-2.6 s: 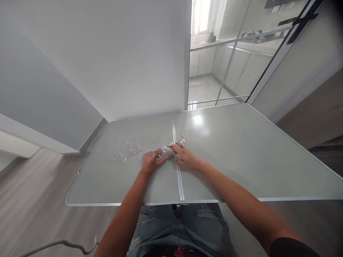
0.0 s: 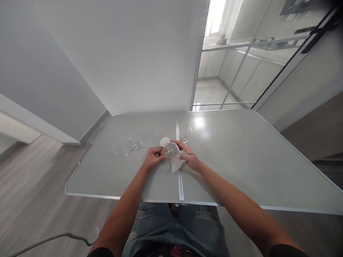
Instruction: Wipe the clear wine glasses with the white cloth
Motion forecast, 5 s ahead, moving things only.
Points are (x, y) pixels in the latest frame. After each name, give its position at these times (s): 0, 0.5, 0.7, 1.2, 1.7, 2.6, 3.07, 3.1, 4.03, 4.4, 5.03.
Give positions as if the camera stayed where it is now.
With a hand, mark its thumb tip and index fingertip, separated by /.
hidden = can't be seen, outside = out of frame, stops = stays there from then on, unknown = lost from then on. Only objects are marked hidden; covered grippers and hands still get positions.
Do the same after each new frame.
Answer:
white cloth: (174, 157) (164, 157) (175, 164) (175, 138) (171, 153) (173, 156) (176, 161) (176, 161) (179, 161) (179, 156) (173, 162)
left hand: (167, 157)/(167, 155) (170, 166)/(163, 164) (168, 161)/(165, 161) (164, 146)/(168, 151) (168, 157)/(165, 160) (167, 155)/(164, 161) (166, 153)/(164, 159) (166, 153)/(164, 159) (167, 155)/(165, 162) (159, 147)/(163, 154) (168, 154)/(166, 160)
right hand: (180, 157)/(173, 143) (177, 164)/(168, 164) (180, 147)/(168, 152) (173, 157)/(170, 144) (171, 161)/(166, 153) (173, 163)/(170, 153) (170, 160)/(173, 153) (170, 160)/(173, 152) (176, 147)/(176, 154) (175, 150)/(169, 144) (169, 153)/(171, 152)

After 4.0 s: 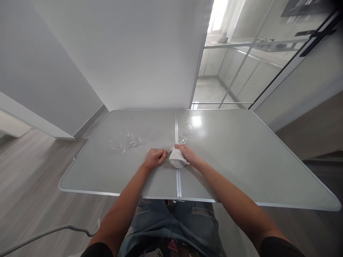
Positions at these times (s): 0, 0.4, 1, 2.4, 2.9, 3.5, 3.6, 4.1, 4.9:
white cloth: (177, 158) (177, 154) (171, 159) (161, 162) (172, 158) stops
clear wine glass: (171, 153) (169, 146) (171, 153) (161, 146) (167, 141) stops
left hand: (166, 152)/(163, 159) (158, 143)/(161, 151) (166, 151)/(164, 157) (167, 142)/(164, 143) (162, 142)/(166, 134) (164, 144)/(164, 135) (163, 145)/(165, 136) stops
right hand: (175, 144)/(174, 151) (173, 147)/(168, 141) (168, 150)/(169, 149) (164, 152)/(164, 145) (171, 146)/(170, 149) (169, 150)/(170, 152) (169, 151)/(168, 152) stops

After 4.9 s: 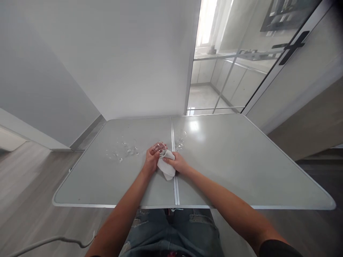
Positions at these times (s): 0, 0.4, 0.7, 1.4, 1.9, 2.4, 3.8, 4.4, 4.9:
white cloth: (167, 166) (166, 165) (169, 170) (164, 172) (164, 168) (171, 158) (166, 161) (169, 160) (171, 159)
clear wine glass: (162, 150) (160, 151) (161, 153) (161, 155) (161, 155) (159, 152) (157, 152) (156, 159) (154, 158)
left hand: (159, 153)/(161, 144) (160, 154)/(160, 144) (159, 155)/(162, 146) (158, 157)/(161, 146) (156, 159)/(161, 146) (154, 154)/(156, 143) (156, 155)/(155, 142) (168, 159)/(167, 155) (167, 158)/(167, 156)
right hand: (164, 160)/(165, 160) (166, 159)/(168, 161) (166, 159)/(165, 160) (165, 163)/(167, 162) (168, 157)/(168, 158) (171, 162)/(172, 156) (173, 156)/(169, 154) stops

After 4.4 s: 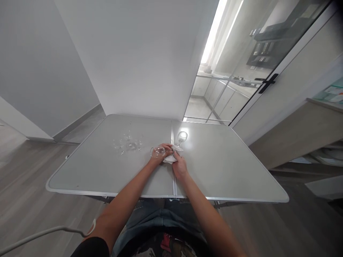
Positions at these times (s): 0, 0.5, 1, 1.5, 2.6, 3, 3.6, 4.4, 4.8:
white cloth: (172, 155) (173, 154) (174, 155) (171, 156) (171, 163) (173, 164) (179, 160) (193, 154) (191, 153)
clear wine glass: (160, 152) (159, 151) (160, 151) (158, 150) (158, 149) (161, 150) (174, 162) (191, 144) (189, 143)
left hand: (172, 153)/(170, 150) (171, 152)/(170, 150) (171, 152)/(170, 150) (170, 150)/(168, 149) (167, 148)/(166, 147) (172, 152)/(169, 151) (177, 159)/(179, 155) (174, 154)/(176, 153) (174, 154)/(177, 154)
right hand: (175, 151)/(172, 148) (177, 152)/(173, 149) (178, 151)/(173, 149) (174, 153)/(170, 150) (170, 160)/(167, 156) (171, 159)/(171, 153) (177, 158)/(177, 152) (189, 147)/(190, 148) (187, 146)/(188, 147)

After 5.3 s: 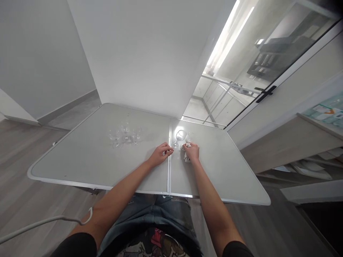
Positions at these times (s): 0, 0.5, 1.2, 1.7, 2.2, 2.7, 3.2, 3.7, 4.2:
white cloth: (187, 152) (188, 157) (180, 158) (181, 145) (171, 155) (170, 156) (171, 162) (169, 161) (168, 159)
clear wine glass: (136, 135) (136, 135) (135, 135) (167, 151) (165, 155) (165, 156) (166, 160) stops
left hand: (172, 152)/(174, 152) (160, 148)/(161, 150) (141, 136)/(134, 134) (164, 158)/(162, 148) (163, 161)/(163, 151) (165, 166)/(163, 154) (164, 165)/(164, 155) (164, 170)/(165, 157) (165, 166)/(163, 156)
right hand: (184, 145)/(185, 145) (189, 149)/(193, 149) (187, 154)/(186, 154) (180, 148)/(178, 149) (172, 163)/(172, 154) (177, 165)/(166, 158) (176, 162)/(174, 155) (177, 169)/(177, 174) (175, 165)/(178, 166)

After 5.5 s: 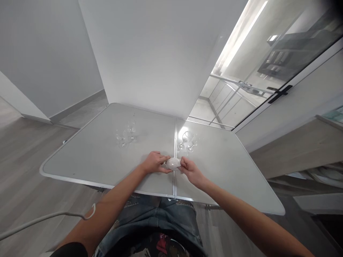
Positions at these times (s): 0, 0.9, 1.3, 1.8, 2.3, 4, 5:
white cloth: (174, 163) (175, 164) (175, 161) (175, 162) (191, 157) (170, 141) (168, 144)
clear wine glass: (171, 163) (172, 164) (171, 160) (171, 162) (170, 153) (166, 145) (167, 146)
left hand: (170, 171)/(170, 159) (170, 171)/(171, 159) (169, 167)/(169, 155) (170, 171)/(170, 157) (169, 161)/(166, 151) (161, 150)/(162, 152) (163, 150)/(161, 152)
right hand: (179, 167)/(185, 169) (184, 172)/(183, 178) (181, 160)/(187, 164) (184, 170)/(183, 176) (199, 156)/(204, 161) (164, 153)/(161, 151) (177, 141)/(170, 142)

